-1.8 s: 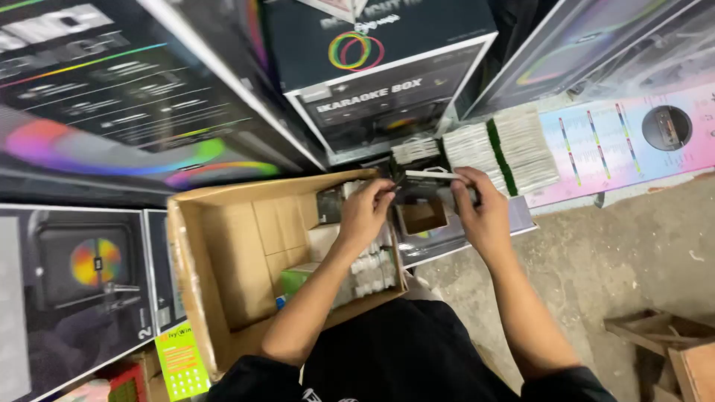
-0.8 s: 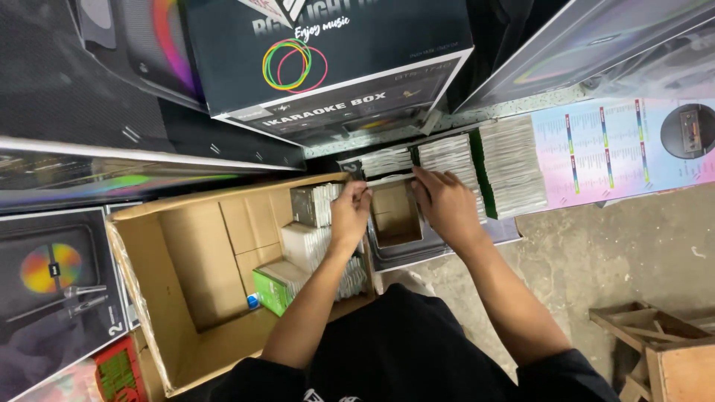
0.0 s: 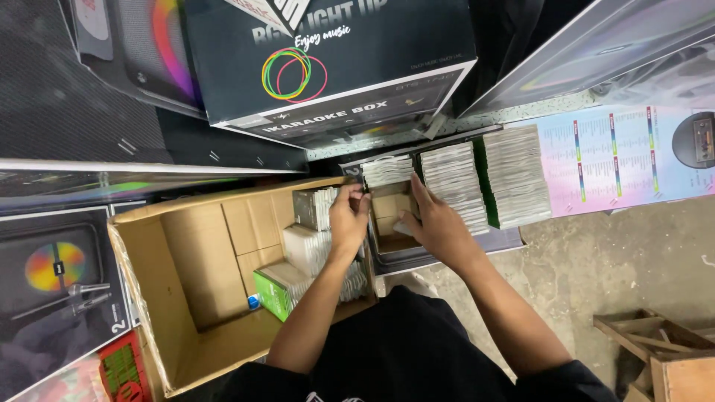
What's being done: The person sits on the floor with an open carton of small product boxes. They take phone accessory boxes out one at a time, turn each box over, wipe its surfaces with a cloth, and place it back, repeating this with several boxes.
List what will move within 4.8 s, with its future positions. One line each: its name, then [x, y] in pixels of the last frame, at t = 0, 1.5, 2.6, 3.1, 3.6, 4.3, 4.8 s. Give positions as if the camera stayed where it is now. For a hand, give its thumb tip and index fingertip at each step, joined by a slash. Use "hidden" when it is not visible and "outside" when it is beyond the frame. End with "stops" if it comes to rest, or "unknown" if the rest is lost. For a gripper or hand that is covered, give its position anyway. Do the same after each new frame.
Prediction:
gray wiping cloth: [403, 227] [351, 264] [355, 236] [369, 238] [359, 243] [315, 264] [283, 305]
black and green screen protector box: [304, 209] [304, 209] [304, 209] [301, 196] [309, 197] [273, 220] [253, 234]
left hand: [367, 195]/[360, 187] [348, 268]/[344, 258] [362, 258]/[360, 240] [324, 221]/[292, 201] [321, 232]/[307, 214] [222, 258]/[221, 260] [148, 272]/[153, 248]
right hand: [403, 214]/[418, 172] [356, 248]/[345, 221] [360, 231]/[348, 216] [371, 223]/[365, 212] [358, 227]/[352, 220] [316, 254]/[316, 243] [267, 299]/[276, 293]

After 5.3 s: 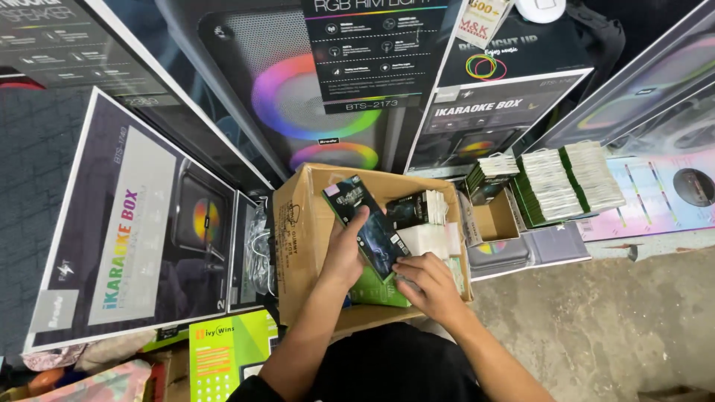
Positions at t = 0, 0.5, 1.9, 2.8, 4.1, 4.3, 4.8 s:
gray wiping cloth: [409, 281] [420, 229] [372, 204] [404, 175] [435, 157] [405, 168] [349, 174]
black and green screen protector box: [368, 228] [363, 194] [365, 191] [359, 200] [363, 209] [366, 209] [363, 216]
left hand: [365, 210]/[369, 203] [370, 200]/[370, 186] [360, 212]/[377, 157] [373, 204]/[378, 165] [331, 169]/[386, 163] [335, 170]/[387, 166] [344, 183]/[383, 171]
right hand: [397, 281]/[398, 268] [417, 230]/[417, 210] [384, 203]/[368, 193] [414, 173]/[397, 157] [447, 144]/[441, 130] [406, 165]/[404, 140] [349, 188]/[342, 159]

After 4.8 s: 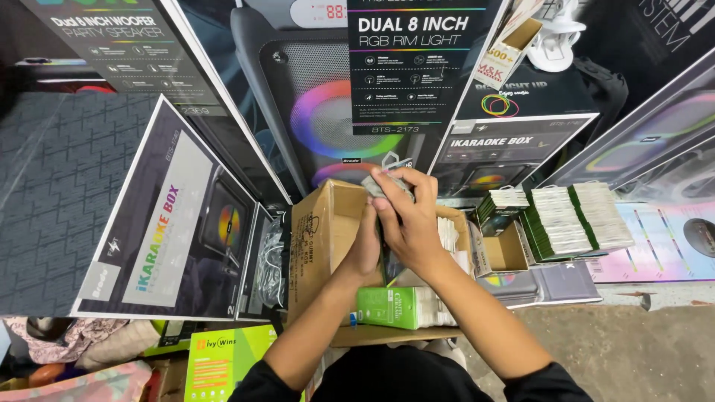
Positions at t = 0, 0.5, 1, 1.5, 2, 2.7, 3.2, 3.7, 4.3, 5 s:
gray wiping cloth: [380, 186] [390, 180] [411, 166] [439, 184] [382, 199] [362, 193] [389, 182] [419, 178] [363, 205] [369, 198]
black and green screen protector box: [389, 226] [391, 227] [393, 219] [378, 209] [378, 208] [373, 209] [373, 210] [367, 204] [362, 196] [356, 196]
left hand: [369, 198]/[405, 190] [367, 196]/[405, 190] [359, 193]/[406, 192] [348, 188]/[392, 179] [351, 194]/[385, 191] [345, 199]/[377, 189] [345, 197]/[385, 188] [334, 193]/[381, 181] [330, 189]/[364, 179] [323, 190]/[359, 176]
right hand: [378, 199]/[376, 173] [394, 189]/[389, 165] [417, 174]/[413, 155] [451, 169]/[445, 155] [391, 198]/[385, 186] [368, 209]/[365, 182] [396, 195]/[392, 169] [421, 186]/[418, 164] [370, 218]/[362, 196] [376, 207]/[370, 186]

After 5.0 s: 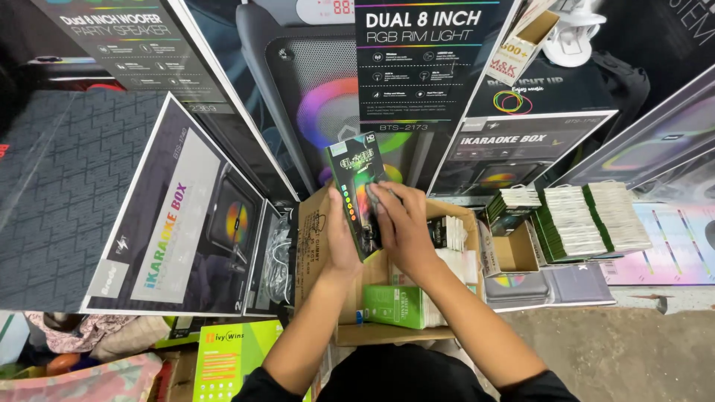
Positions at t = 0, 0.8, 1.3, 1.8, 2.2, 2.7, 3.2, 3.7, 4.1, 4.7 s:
gray wiping cloth: [374, 198] [391, 193] [350, 226] [366, 213] [384, 198] [389, 204] [354, 231] [373, 214] [394, 207] [411, 209]
black and green screen protector box: [361, 195] [361, 190] [359, 188] [354, 191] [353, 192] [348, 187] [343, 185] [336, 193] [339, 195] [349, 199]
left hand: [328, 190]/[364, 175] [333, 187]/[363, 174] [325, 188]/[373, 179] [320, 192]/[363, 174] [330, 192]/[364, 174] [320, 192]/[360, 170] [315, 194]/[360, 173] [309, 200]/[349, 176] [307, 200]/[344, 174] [323, 202]/[358, 186]
right hand: [381, 207]/[375, 186] [399, 204]/[393, 183] [360, 244]/[347, 221] [377, 228]/[365, 205] [392, 210]/[385, 189] [395, 215]/[388, 195] [359, 253]/[347, 232] [381, 231]/[370, 210] [392, 218]/[385, 200] [410, 217]/[405, 202]

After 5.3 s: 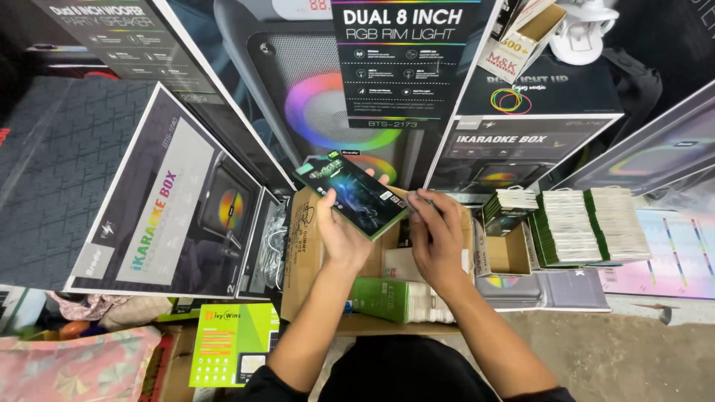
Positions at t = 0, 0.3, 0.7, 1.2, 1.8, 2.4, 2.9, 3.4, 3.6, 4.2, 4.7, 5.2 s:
gray wiping cloth: [420, 204] [417, 229] [408, 238] [413, 216] [454, 183] [445, 198] [428, 204] [411, 196] [412, 194] [426, 196] [420, 198] [409, 200]
black and green screen protector box: [352, 194] [367, 196] [380, 199] [371, 199] [375, 197] [376, 203] [369, 203] [355, 191] [360, 186] [368, 185] [367, 190] [362, 192]
left hand: [328, 187]/[357, 167] [358, 193]/[373, 169] [373, 203]/[393, 175] [363, 199]/[386, 174] [367, 197]/[385, 169] [339, 197]/[381, 183] [348, 195]/[379, 189] [347, 183]/[359, 171] [347, 174]/[355, 152] [359, 188]/[364, 176] [353, 192]/[363, 183] [330, 182]/[380, 179]
right hand: [417, 214]/[413, 198] [414, 243]/[407, 221] [401, 255]/[393, 237] [415, 230]/[403, 215] [444, 190]/[443, 176] [464, 183]/[440, 179] [438, 195]/[421, 191] [423, 183]/[401, 183] [421, 184]/[398, 183] [440, 186]/[419, 179] [431, 188]/[418, 181] [419, 188]/[405, 175]

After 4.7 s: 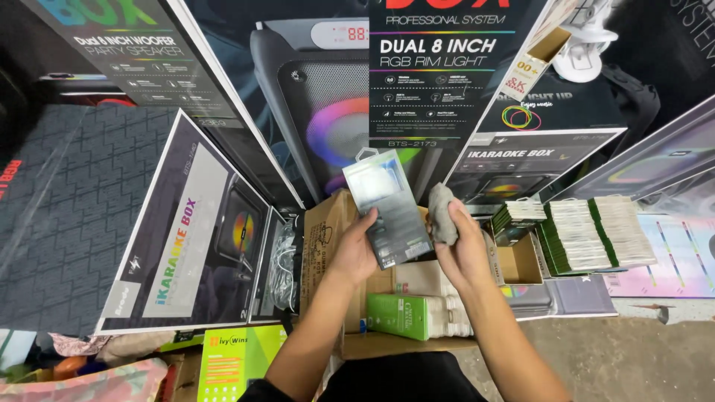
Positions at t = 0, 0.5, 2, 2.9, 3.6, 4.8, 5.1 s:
gray wiping cloth: [441, 214] [431, 217] hidden hidden [388, 208] hidden hidden
black and green screen protector box: [387, 209] [386, 212] [390, 230] [394, 229] [369, 222] [367, 224] [382, 218]
left hand: [374, 211]/[382, 202] [355, 204]/[402, 198] [370, 219]/[408, 212] [364, 218]/[413, 221] [343, 210]/[383, 212] [334, 212]/[345, 192] [351, 210]/[392, 204]
right hand: [452, 205]/[438, 198] [440, 205]/[424, 192] [391, 202]/[386, 179] [427, 188]/[425, 166] [397, 199]/[390, 187] [361, 224]/[348, 203] [398, 209]/[384, 189]

